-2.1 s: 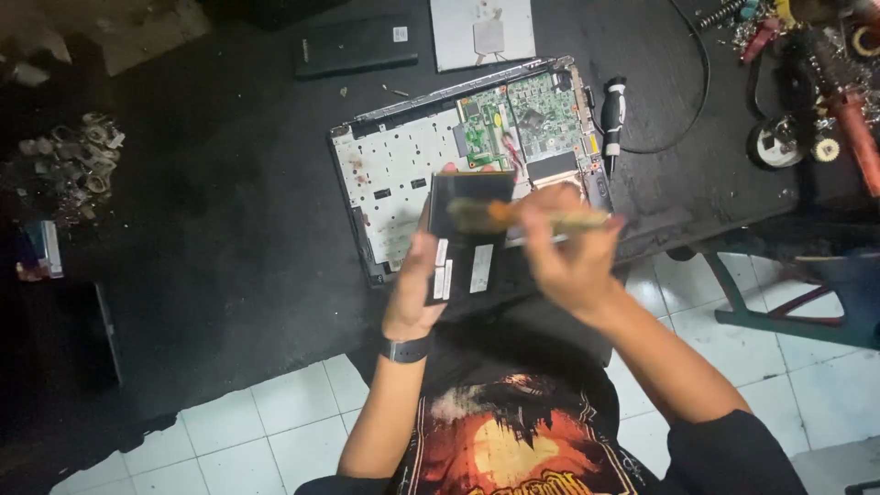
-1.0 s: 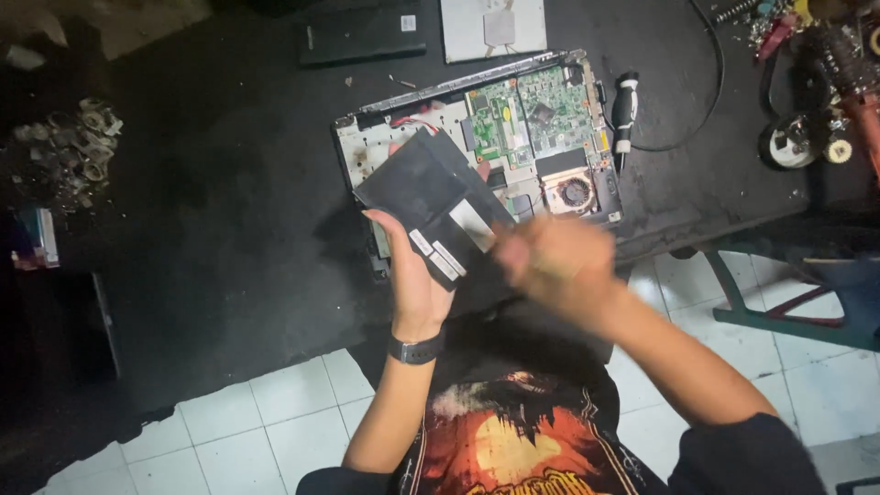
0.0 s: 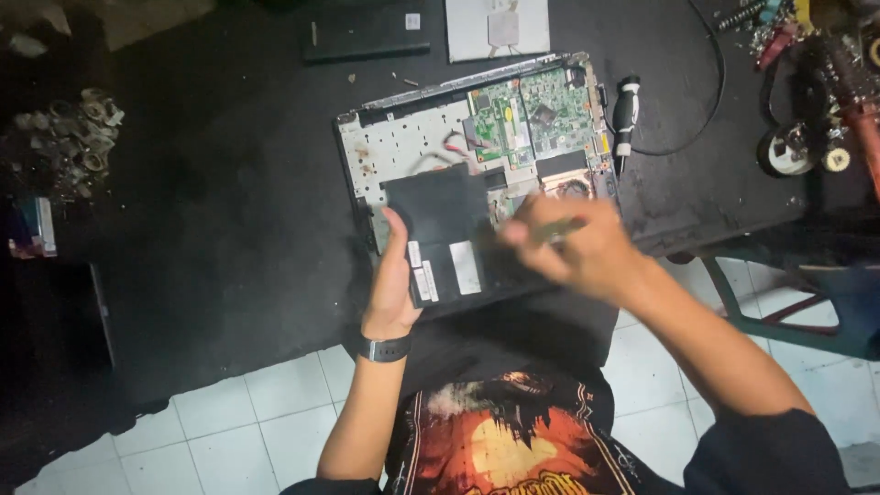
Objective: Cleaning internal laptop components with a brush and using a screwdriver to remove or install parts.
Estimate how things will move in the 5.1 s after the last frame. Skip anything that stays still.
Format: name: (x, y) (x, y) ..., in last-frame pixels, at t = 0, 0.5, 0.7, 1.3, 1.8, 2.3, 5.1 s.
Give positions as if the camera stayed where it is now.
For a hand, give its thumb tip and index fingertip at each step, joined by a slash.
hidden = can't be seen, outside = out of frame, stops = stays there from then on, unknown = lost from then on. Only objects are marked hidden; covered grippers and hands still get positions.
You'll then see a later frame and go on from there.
black laptop battery with white labels: (440, 234) (470, 228) (463, 232) (472, 221) (469, 239) (448, 227) hidden
wooden-handled paintbrush: (533, 234) (473, 259) (525, 158) (531, 158) (564, 167) (489, 254) hidden
left hand: (382, 205)/(430, 197) (369, 216)/(463, 204) (416, 234)/(435, 241) (478, 253)/(441, 206) (483, 257)/(446, 208) (382, 218)/(413, 178) (440, 191)/(418, 151)
right hand: (506, 227)/(531, 243) (464, 265)/(486, 281) (499, 147)/(515, 159) (504, 149)/(512, 162) (557, 155)/(549, 171) (468, 250)/(498, 273) outside

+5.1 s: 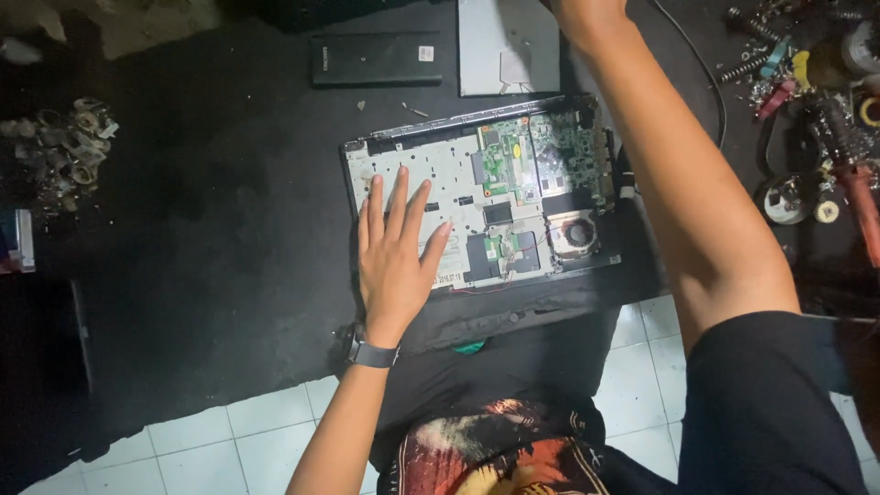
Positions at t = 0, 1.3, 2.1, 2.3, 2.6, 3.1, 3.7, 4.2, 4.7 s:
wooden-handled paintbrush: hidden (700, 234) (559, 153) (559, 134) (561, 134) (626, 200) (734, 190) stops
left hand: (451, 224)/(429, 182) (463, 236)/(443, 193) (459, 235)/(441, 190) (458, 235)/(440, 190) (460, 237)/(442, 192) (464, 236)/(442, 193) (460, 237)/(446, 194) (463, 236)/(441, 194) (594, 248)/(596, 213)
right hand: outside (668, 228)/(654, 218) (530, 159)/(528, 166) (538, 129)/(537, 117) (531, 128)/(531, 138) (583, 192)/(590, 200) (695, 179)/(720, 202) (618, 218)/(621, 208) (624, 218)/(622, 211)

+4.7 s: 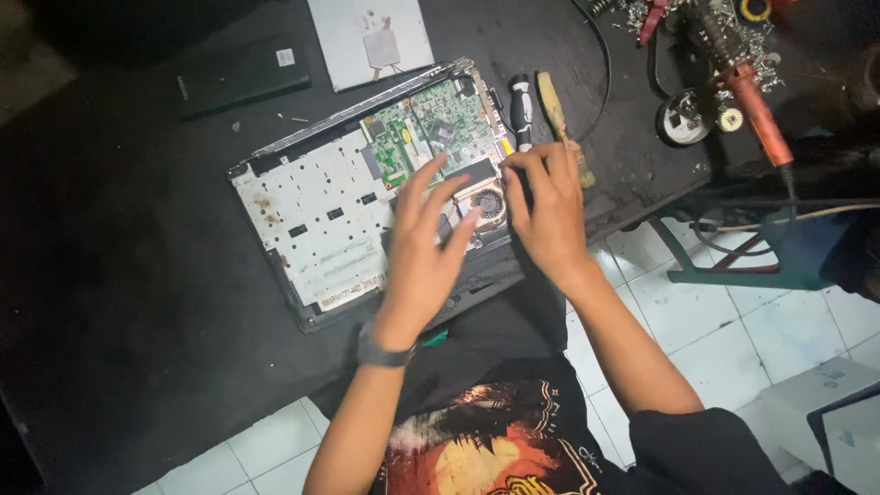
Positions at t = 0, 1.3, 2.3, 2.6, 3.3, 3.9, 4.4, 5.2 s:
black and white screwdriver: (521, 115) (521, 115) (521, 115) (521, 115) (526, 108) (567, 185) (566, 191) (546, 201)
left hand: (476, 212)/(469, 176) (512, 199)/(496, 166) (487, 191)/(482, 166) (474, 211)/(467, 186) (458, 207)/(448, 210) (446, 195)/(445, 191) (447, 196)/(448, 184) (449, 199)/(448, 181)
right hand: (508, 171)/(503, 165) (510, 168)/(503, 163) (521, 166)/(509, 163) (532, 164)/(517, 160) (526, 127)/(539, 75) (552, 199)/(615, 162) (551, 204)/(608, 170) (525, 213)/(568, 183)

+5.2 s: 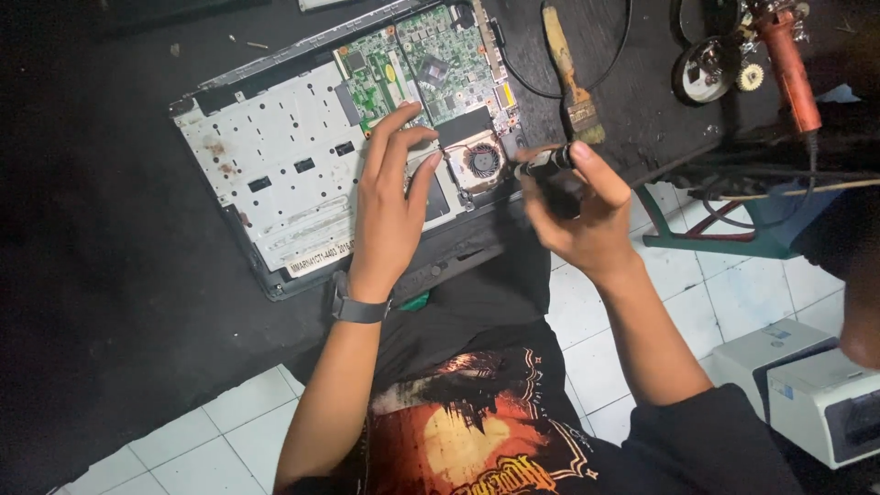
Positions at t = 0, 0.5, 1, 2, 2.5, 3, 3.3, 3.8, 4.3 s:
black and white screwdriver: (547, 161) (548, 167) (541, 173) (536, 187) (549, 172) (549, 173) (548, 168) (607, 159) (566, 144)
left hand: (437, 152)/(437, 131) (449, 162)/(447, 144) (442, 320)/(460, 290) (543, 488)/(582, 464) (453, 294)/(466, 251) (472, 264)/(484, 226) (473, 225)/(489, 200) (495, 208)/(496, 190) (374, 169)/(383, 152)
right hand: (522, 173)/(581, 143) (514, 180)/(579, 151) (513, 182)/(580, 170) (518, 185)/(570, 183) (517, 190)/(580, 159) (511, 191)/(577, 159) (524, 181)/(592, 144) (557, 182)/(683, 134) (528, 170)/(635, 121)

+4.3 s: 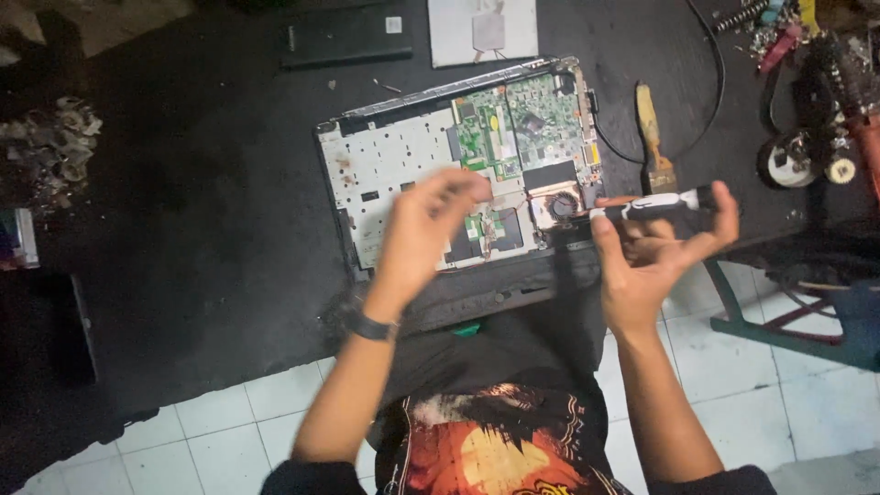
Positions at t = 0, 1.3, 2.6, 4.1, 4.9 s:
black and white screwdriver: (652, 205) (625, 225) (568, 231) stops
left hand: (478, 195)/(488, 184) (536, 244)/(552, 207) (534, 249)/(547, 205) stops
right hand: (609, 223)/(722, 193) (582, 234)/(698, 217) (548, 240)/(591, 218) (550, 234)/(579, 213) (547, 236)/(581, 214)

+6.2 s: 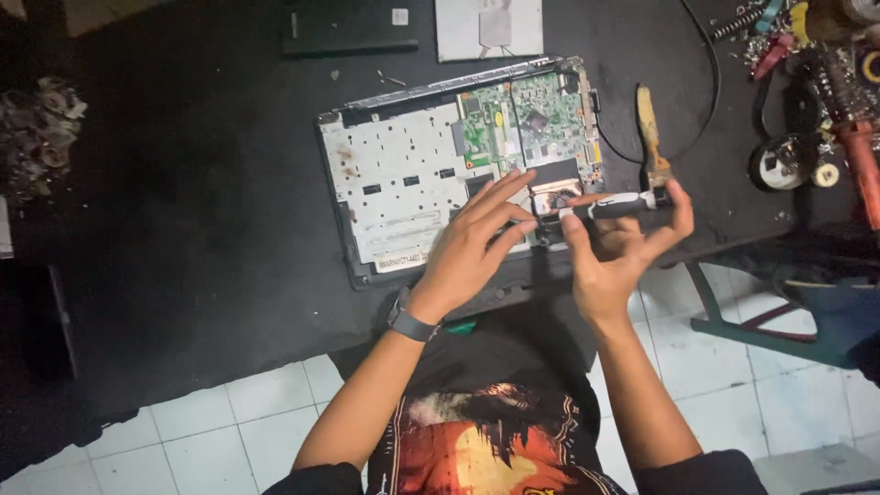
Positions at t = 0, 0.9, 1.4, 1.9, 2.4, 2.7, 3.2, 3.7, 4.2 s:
wooden-handled paintbrush: (652, 143) (652, 143) (652, 143) (652, 143) (652, 143) (652, 143) (652, 143) (675, 131) (590, 243)
black and white screwdriver: (613, 205) (601, 198) (599, 197) (606, 201) (714, 123) (695, 118) (684, 121) stops
laptop cooling fan: (558, 198) (558, 198) (558, 198) (558, 198) (558, 198) (574, 204) (571, 204) (554, 162) (509, 217)
left hand: (536, 226)/(537, 220) (354, 71)/(365, 61) (361, 74)/(375, 58) (403, 82)/(417, 68) (566, 210)/(554, 182) (572, 217)/(556, 183) (564, 197)/(565, 172) (548, 168)/(547, 156) (516, 251)/(500, 189)
right hand: (576, 220)/(688, 193) (564, 215)/(656, 183) (560, 214)/(651, 179) (571, 214)/(663, 190) (709, 151)/(799, 91) (693, 141)/(735, 101) (664, 148)/(690, 152) (668, 140)/(686, 152) (562, 247)/(571, 229)

